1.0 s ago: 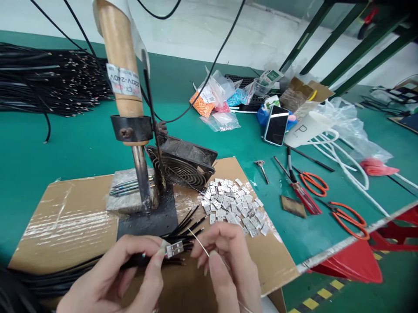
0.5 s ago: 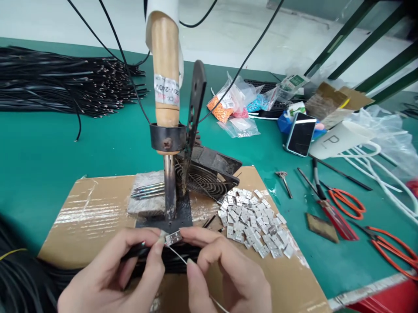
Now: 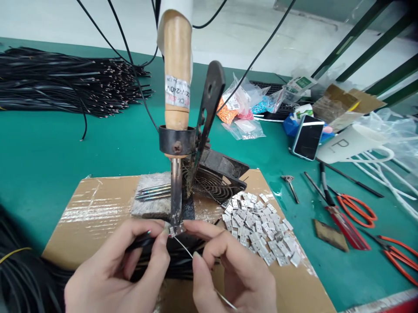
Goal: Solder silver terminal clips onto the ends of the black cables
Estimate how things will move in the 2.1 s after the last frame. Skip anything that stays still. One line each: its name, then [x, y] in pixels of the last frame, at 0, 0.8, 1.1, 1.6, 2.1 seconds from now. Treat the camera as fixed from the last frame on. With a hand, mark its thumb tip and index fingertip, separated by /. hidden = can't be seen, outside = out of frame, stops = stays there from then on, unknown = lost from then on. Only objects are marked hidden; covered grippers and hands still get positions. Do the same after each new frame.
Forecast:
right hand: [193, 258]/[195, 273] [199, 254]/[199, 274] [197, 252]/[200, 273] [199, 255]/[196, 274] [198, 248]/[194, 272]

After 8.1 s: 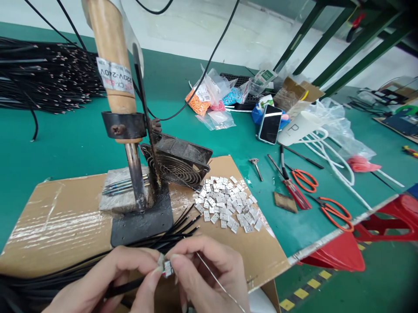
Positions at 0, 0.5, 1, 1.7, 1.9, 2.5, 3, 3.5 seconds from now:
silver solder wire: hidden [229, 293] [181, 240] [161, 230] [161, 229] [159, 228] [157, 227] [155, 225]
silver USB terminal clip: hidden hidden [153, 230] [149, 213] [149, 212] [150, 211] [151, 212] [149, 215]
black cable: hidden hidden [110, 253] [106, 238] [104, 237] [102, 238] stops

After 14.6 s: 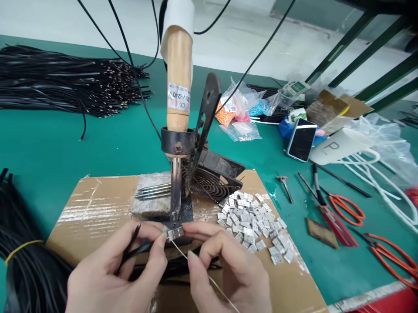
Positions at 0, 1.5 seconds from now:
silver solder wire: [184, 256] [187, 244]
silver USB terminal clip: [175, 233] [179, 226]
left hand: [157, 236]/[156, 243] [161, 228]/[162, 233]
right hand: [193, 255]/[197, 276] [192, 249]/[196, 264]

